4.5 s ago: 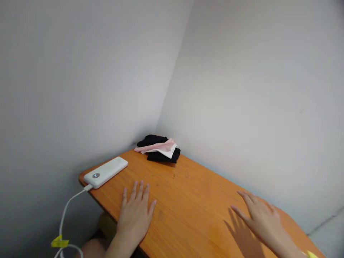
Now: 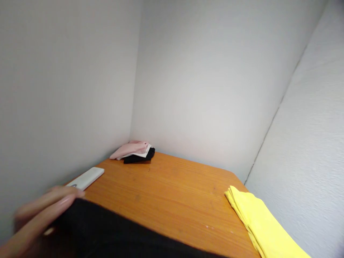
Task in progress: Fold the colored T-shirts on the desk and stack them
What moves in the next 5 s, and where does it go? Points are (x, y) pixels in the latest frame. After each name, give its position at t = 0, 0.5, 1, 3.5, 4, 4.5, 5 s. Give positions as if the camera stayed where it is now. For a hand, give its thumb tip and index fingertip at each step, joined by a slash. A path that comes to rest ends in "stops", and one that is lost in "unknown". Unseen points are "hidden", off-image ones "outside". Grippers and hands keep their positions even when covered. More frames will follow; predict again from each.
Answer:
black T-shirt with white logo: (192, 225) (173, 207) (173, 207) (175, 208) (164, 214) (162, 203) (160, 206)

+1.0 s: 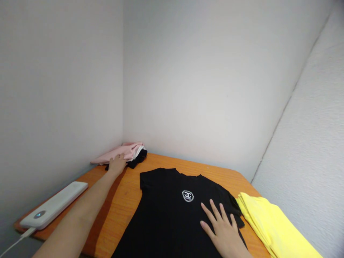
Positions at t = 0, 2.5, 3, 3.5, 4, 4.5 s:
black T-shirt with white logo: (175, 219) (176, 229) (163, 236) (161, 221) (159, 222) (167, 226)
left hand: (127, 164)/(129, 161) outside outside unknown
right hand: (202, 224)/(203, 206) (200, 157)/(200, 159) (153, 161)/(155, 163) (163, 177)/(165, 171) unknown

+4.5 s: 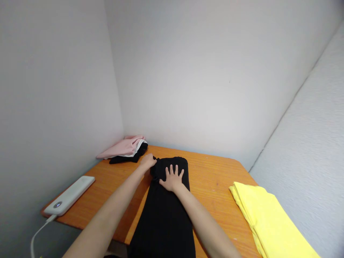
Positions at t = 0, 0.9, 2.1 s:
black T-shirt with white logo: (164, 211) (171, 207) (172, 220)
left hand: (158, 161)/(155, 159) (178, 172)/(177, 165) (140, 222)/(142, 232)
right hand: (159, 181)/(166, 170) outside/(157, 229) (215, 244)/(205, 241)

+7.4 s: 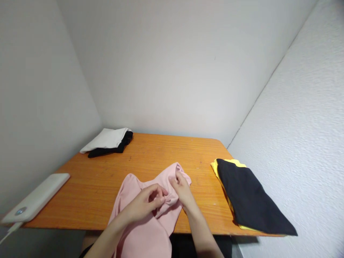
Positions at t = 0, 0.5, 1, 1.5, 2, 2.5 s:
pink T-shirt: (149, 214) (150, 220) (148, 240) outside (164, 206) (167, 176)
left hand: (165, 196)/(160, 197) (159, 188)/(158, 197) (161, 209)/(161, 222) (97, 203)/(109, 197) unknown
right hand: (170, 177)/(169, 179) (163, 189)/(164, 193) (164, 204)/(165, 202) (235, 229)/(221, 214) unknown

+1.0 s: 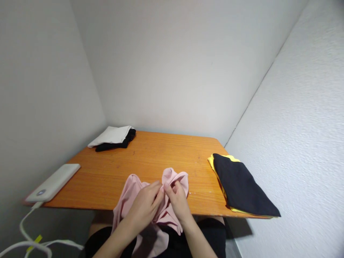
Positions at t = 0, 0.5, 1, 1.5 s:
pink T-shirt: (153, 211) (163, 219) (166, 185) (168, 164)
left hand: (164, 188)/(164, 199) (114, 177)/(121, 176) unknown
right hand: (166, 185)/(166, 185) (223, 198)/(213, 191) unknown

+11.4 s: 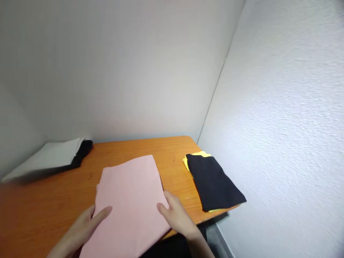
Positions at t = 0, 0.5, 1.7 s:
pink T-shirt: (129, 204) (192, 144) (191, 158)
right hand: (156, 204)/(157, 202) (222, 137)/(218, 135) unknown

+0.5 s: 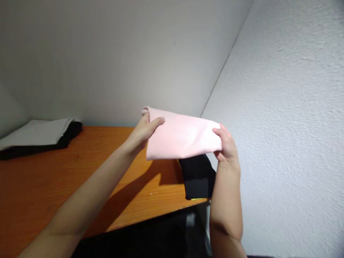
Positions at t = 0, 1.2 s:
pink T-shirt: (183, 135) (181, 149)

